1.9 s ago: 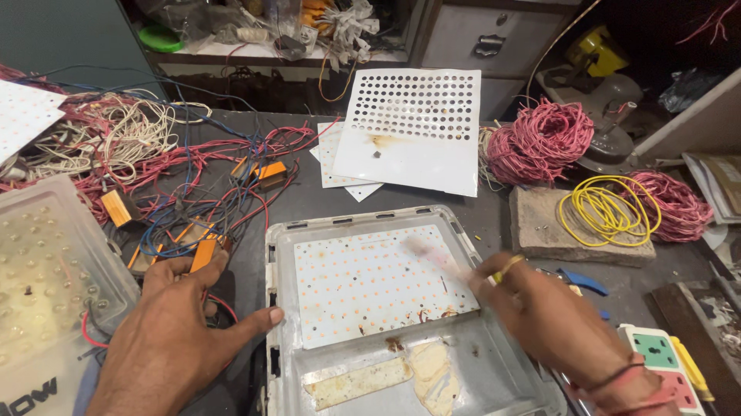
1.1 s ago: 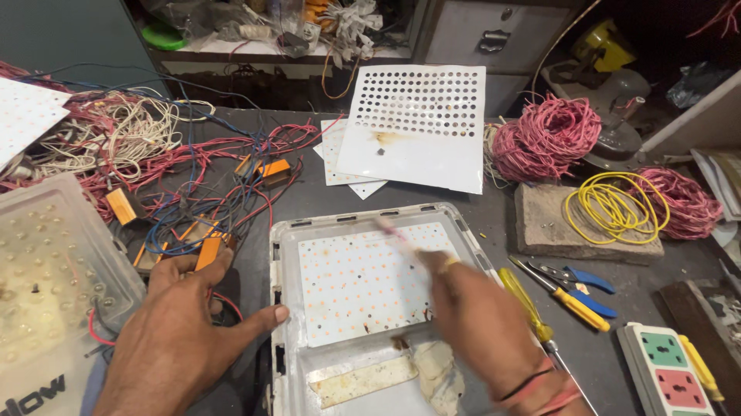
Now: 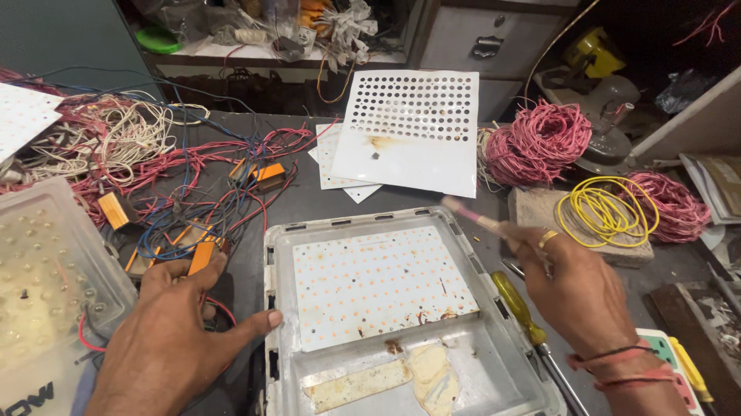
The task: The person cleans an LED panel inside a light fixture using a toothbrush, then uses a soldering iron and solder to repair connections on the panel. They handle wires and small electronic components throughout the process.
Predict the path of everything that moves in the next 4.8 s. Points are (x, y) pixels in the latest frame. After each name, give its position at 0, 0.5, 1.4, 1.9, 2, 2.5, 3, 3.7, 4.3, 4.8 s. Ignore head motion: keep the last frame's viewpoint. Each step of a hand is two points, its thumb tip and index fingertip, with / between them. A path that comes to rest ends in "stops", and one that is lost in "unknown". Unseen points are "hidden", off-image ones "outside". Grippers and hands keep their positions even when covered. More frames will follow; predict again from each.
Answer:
pink toothbrush: (500, 230) (503, 218) (542, 278) (524, 307) (523, 312) (538, 312) (507, 251) (485, 254) (478, 241) (503, 235)
right hand: (520, 253)/(513, 235) (518, 246)/(513, 226) (579, 282)/(565, 268) (575, 310)/(561, 299) (580, 319)/(567, 310) (563, 329)/(569, 324) (516, 278)/(525, 282) (499, 260)/(509, 257) (481, 251)/(497, 249) (507, 248)/(517, 244)

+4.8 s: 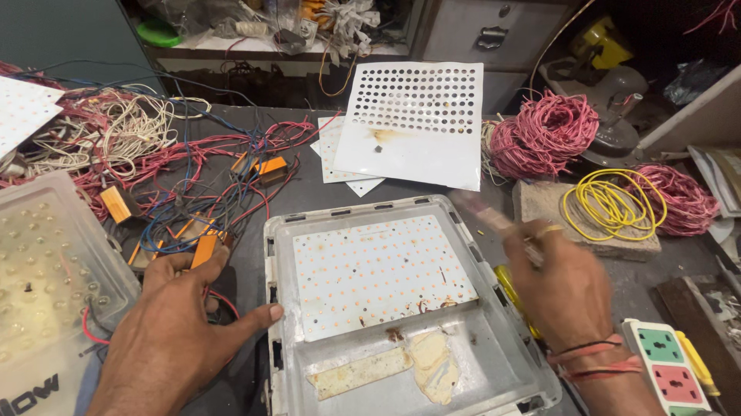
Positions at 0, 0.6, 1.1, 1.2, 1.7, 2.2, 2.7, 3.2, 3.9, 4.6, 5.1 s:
pink toothbrush: (507, 228) (509, 219) (503, 231) (504, 220) (457, 234) (454, 236) (457, 233) (469, 226) (474, 263) (463, 337) (492, 314)
left hand: (275, 316)/(214, 250) (272, 317)/(213, 251) (271, 318)/(211, 253) (271, 317)/(214, 252) (220, 229)/(188, 191) (236, 230)/(208, 204) (239, 233)/(212, 212) (240, 239)/(216, 225) (282, 269)/(262, 258) (284, 283)/(263, 250) (285, 288)/(263, 257)
right hand: (511, 241)/(521, 237) (508, 236)/(523, 234) (514, 239)/(527, 243) (513, 232)/(522, 237) (477, 248)/(487, 246) (470, 247)/(484, 248) (472, 246)/(487, 245) (486, 242)/(494, 242) (484, 280)/(493, 287) (500, 350)/(518, 352) (494, 338)/(517, 346)

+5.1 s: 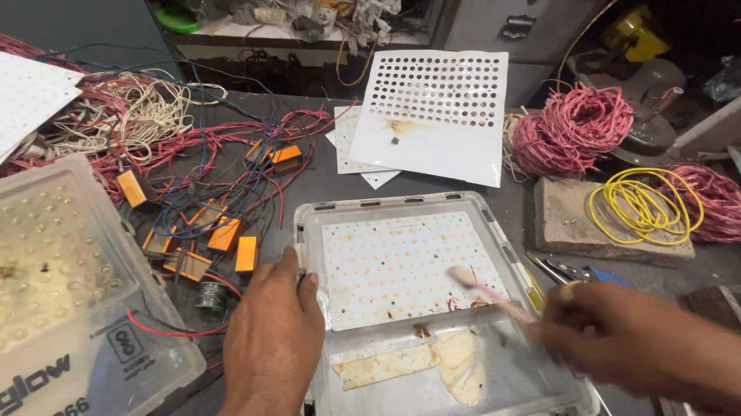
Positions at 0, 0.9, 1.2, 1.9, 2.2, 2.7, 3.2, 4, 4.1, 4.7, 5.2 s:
pink toothbrush: (516, 312) (517, 322) (467, 307) (428, 254) (437, 240) (371, 266) (403, 265) (418, 328) (424, 294) (453, 300) (431, 305)
left hand: (307, 279)/(285, 248) (307, 278)/(286, 249) (308, 276)/(289, 244) (305, 286)/(282, 243) (299, 302)/(279, 242) (300, 301)/(277, 238) (298, 289)/(282, 242) (297, 283)/(285, 244) stops
right hand: (518, 336)/(542, 345) (553, 326)/(556, 322) (504, 315)/(513, 319) (441, 268)/(450, 261) (431, 257)/(432, 239) (394, 279)/(394, 254) (421, 297)/(420, 272) (445, 327)/(425, 316) (439, 318)/(421, 310) (482, 307)/(477, 300) (467, 303)/(464, 290)

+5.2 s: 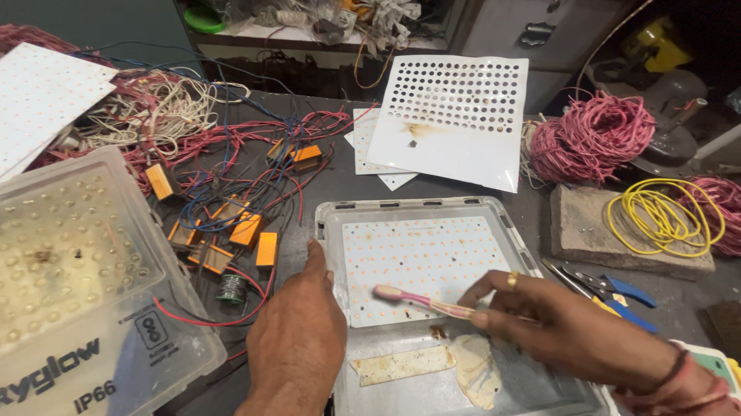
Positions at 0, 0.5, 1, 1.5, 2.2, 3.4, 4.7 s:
pink toothbrush: (452, 310) (446, 306) (454, 300) (493, 300) (518, 307) (503, 354) (533, 314)
right hand: (489, 309)/(485, 296) (473, 312)/(466, 300) (491, 318)/(488, 310) (507, 324)/(512, 318) (531, 340)/(540, 338) (537, 375)/(549, 361) (544, 348)/(546, 340)

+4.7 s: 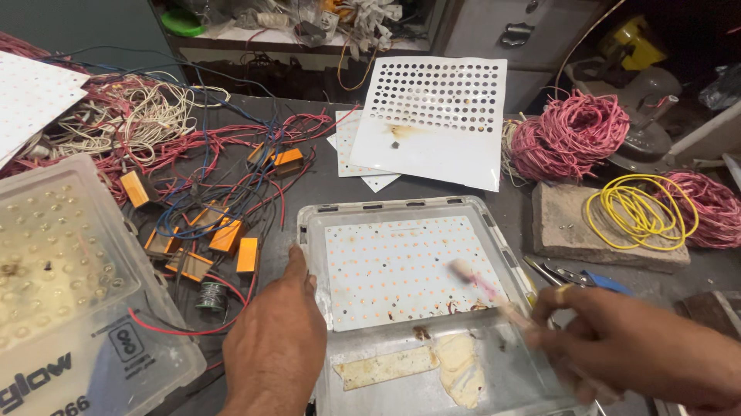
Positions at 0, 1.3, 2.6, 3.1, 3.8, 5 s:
pink toothbrush: (513, 313) (503, 338) (471, 278) (511, 245) (552, 299) (529, 239)
right hand: (524, 347)/(527, 339) (534, 359)/(545, 358) (497, 296)/(504, 293) (510, 263)/(521, 263) (572, 313)/(590, 328) (546, 251)/(564, 262)

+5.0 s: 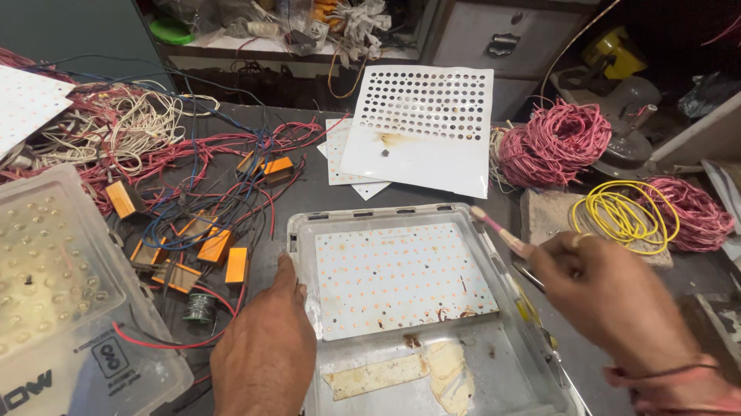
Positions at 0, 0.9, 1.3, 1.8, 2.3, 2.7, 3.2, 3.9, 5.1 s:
pink toothbrush: (519, 246) (617, 252) (593, 239) (444, 223) (315, 354) outside (680, 234) hidden (529, 251)
grey light fixture housing with LED panel: (415, 320) (418, 320) (419, 315) (346, 288) (350, 274) (525, 183) (477, 280) (534, 250) (404, 321)
left hand: (300, 294)/(283, 259) (300, 296)/(277, 260) (326, 283)/(312, 303) (249, 229)/(283, 231) (236, 205)/(276, 186) (181, 149)/(257, 175) (106, 163)/(168, 192) (228, 190)/(344, 233) (287, 325)/(267, 320)
right hand: (535, 257)/(553, 268) (627, 257)/(638, 266) (620, 250)/(627, 258) (423, 351)/(448, 268) (419, 383)/(374, 330) (536, 287)/(559, 199) (678, 217)/(615, 187) (519, 293)/(503, 273) (545, 286)/(556, 294)

